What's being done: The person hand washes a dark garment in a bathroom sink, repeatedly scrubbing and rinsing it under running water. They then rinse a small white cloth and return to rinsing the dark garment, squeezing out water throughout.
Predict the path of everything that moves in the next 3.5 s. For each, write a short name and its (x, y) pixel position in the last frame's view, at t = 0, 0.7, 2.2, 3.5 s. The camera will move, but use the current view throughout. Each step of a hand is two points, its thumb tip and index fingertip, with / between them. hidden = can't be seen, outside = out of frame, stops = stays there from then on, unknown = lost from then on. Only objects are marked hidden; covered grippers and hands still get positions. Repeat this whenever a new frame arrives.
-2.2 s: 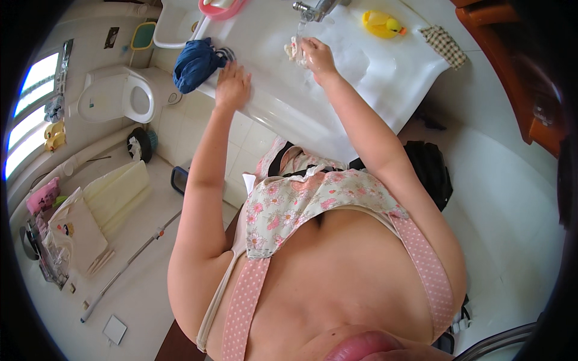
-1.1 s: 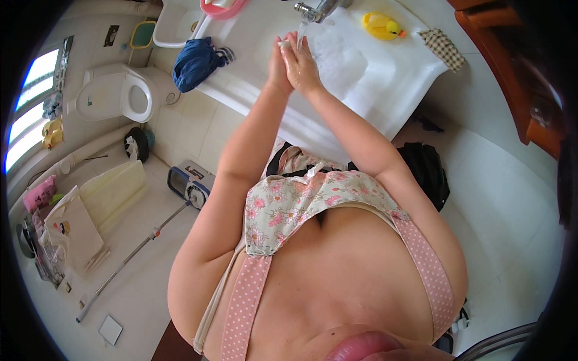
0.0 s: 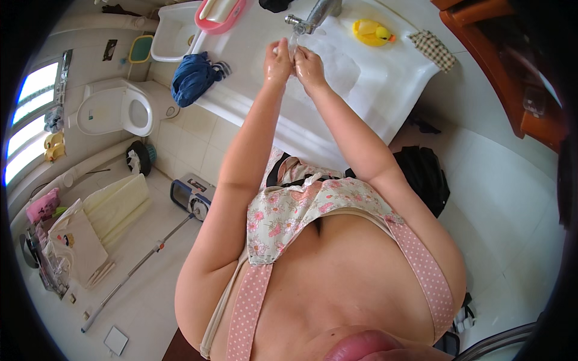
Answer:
small white cloth: (290, 56) (283, 62) stops
left hand: (284, 43)/(286, 43) (267, 44)/(272, 50) (273, 51)/(282, 46) (257, 51)/(268, 52)
right hand: (295, 48)/(292, 45) (290, 48)/(285, 63) (280, 53)/(280, 57) (296, 50)/(298, 62)

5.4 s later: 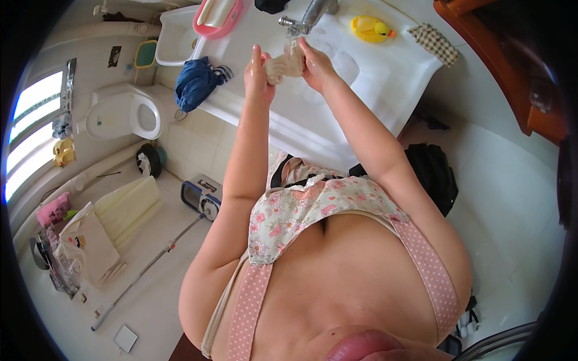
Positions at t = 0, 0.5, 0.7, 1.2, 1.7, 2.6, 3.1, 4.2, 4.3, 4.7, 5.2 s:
small white cloth: (284, 63) (288, 60) (285, 56) (287, 65) (282, 65) (285, 60) (280, 51) (280, 56) (291, 79) (287, 74) (290, 65)
left hand: (260, 49)/(271, 58) (265, 55)/(274, 53) (280, 55)/(293, 52) (275, 57)/(292, 51) (257, 53)/(265, 56) (280, 67)/(284, 63) (272, 54)/(286, 51) (280, 58)/(292, 61) (288, 62)/(298, 66) (262, 59)/(277, 61) (268, 55)/(283, 58)
right hand: (299, 43)/(293, 49) (287, 63)/(296, 60) (284, 58)/(290, 62) (289, 45)/(288, 53) (291, 56)/(290, 63) (292, 61)/(284, 65) (274, 60)/(281, 60) (273, 53)/(284, 61) (277, 44)/(285, 52) (303, 45)/(304, 60) (281, 89)/(289, 85)

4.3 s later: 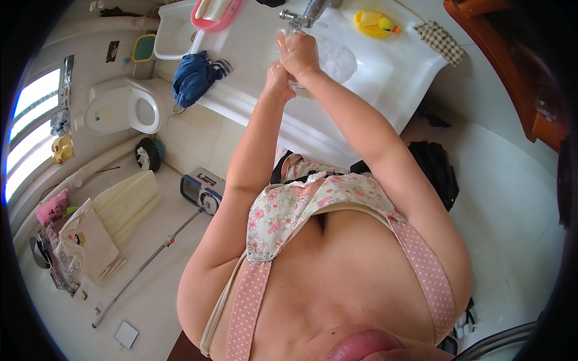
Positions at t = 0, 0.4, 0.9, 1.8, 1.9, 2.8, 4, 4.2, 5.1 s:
small white cloth: (291, 74) (286, 69) (290, 60) (266, 64) (266, 54) (272, 59) (282, 55) (284, 58) (292, 70)
left hand: (288, 57)/(298, 61) (260, 54)/(276, 56) (267, 50)/(282, 53) (251, 50)/(267, 52) (256, 50)/(272, 49) (251, 46)/(275, 37) (271, 47)/(283, 46) (278, 48)/(286, 43) (278, 54)/(277, 59)
right hand: (276, 38)/(285, 46) (303, 39)/(304, 54) (280, 85)/(289, 81) (268, 54)/(276, 52) (258, 56)/(270, 53) (290, 67)/(291, 53) (274, 55)/(283, 50) (279, 46)/(285, 44) (308, 63)/(316, 64)

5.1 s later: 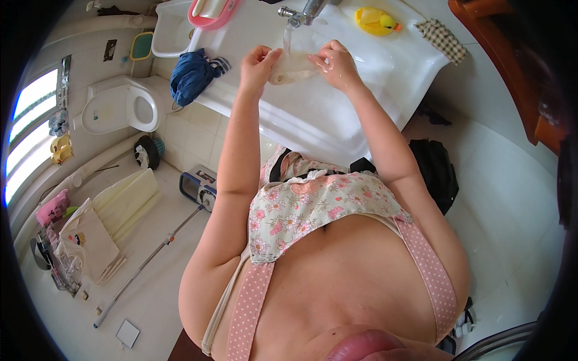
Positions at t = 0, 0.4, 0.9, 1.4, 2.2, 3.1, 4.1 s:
small white cloth: (292, 67) (293, 69) (294, 71) (296, 73) (283, 55) (295, 73) (300, 54)
left hand: (278, 51)/(276, 56) (279, 40)/(291, 44) (275, 43)/(289, 44) (281, 42)/(294, 46) (279, 41)/(291, 47) (281, 44)/(293, 45) (293, 49)/(303, 46)
right hand: (308, 60)/(317, 61) (278, 44)/(280, 55) (274, 45)/(279, 52) (290, 36)/(295, 51) (280, 42)/(285, 53) (286, 39)/(293, 42) (312, 69)/(317, 61)

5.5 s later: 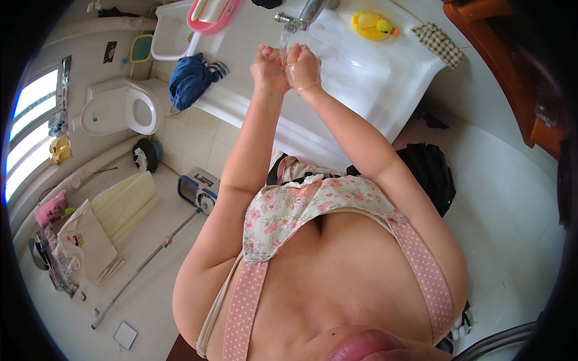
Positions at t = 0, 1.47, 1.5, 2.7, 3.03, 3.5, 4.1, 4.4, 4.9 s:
small white cloth: (284, 60) (278, 58) (275, 55) (274, 67) (274, 60) (271, 57) (281, 61) (274, 67) (269, 66)
left hand: (261, 46)/(269, 53) (260, 46)/(273, 42) (262, 46)/(274, 44) (252, 47)/(260, 54) (255, 53)/(274, 44) (271, 60)/(286, 55) (260, 52)/(276, 45) (252, 52)/(262, 58) (230, 55)/(240, 57)
right hand: (292, 46)/(293, 56) (287, 48)/(282, 48) (285, 51)/(283, 48) (286, 51)/(276, 65) (274, 63)/(283, 60) (272, 58)/(273, 60) (299, 43)/(298, 56) (284, 52)/(288, 61) (298, 47)/(294, 59)

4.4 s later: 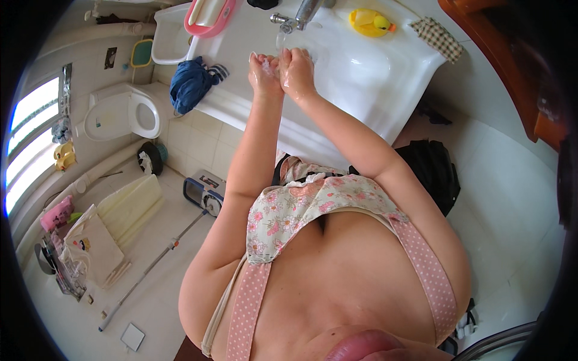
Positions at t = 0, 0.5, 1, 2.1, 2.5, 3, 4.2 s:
small white cloth: (274, 68) (269, 67) (288, 64) (288, 92) (282, 71) (290, 87) (293, 69)
left hand: (251, 54)/(261, 60) (229, 58)/(239, 59) (274, 61)/(279, 56) (278, 54)/(289, 58) (269, 57)/(276, 59) (278, 57)/(292, 60) (277, 54)/(288, 57)
right hand: (282, 53)/(287, 61) (296, 47)/(293, 59) (292, 55)/(289, 51) (274, 53)/(283, 51) (293, 58)/(296, 70) (280, 46)/(284, 61) (304, 35)/(307, 49)

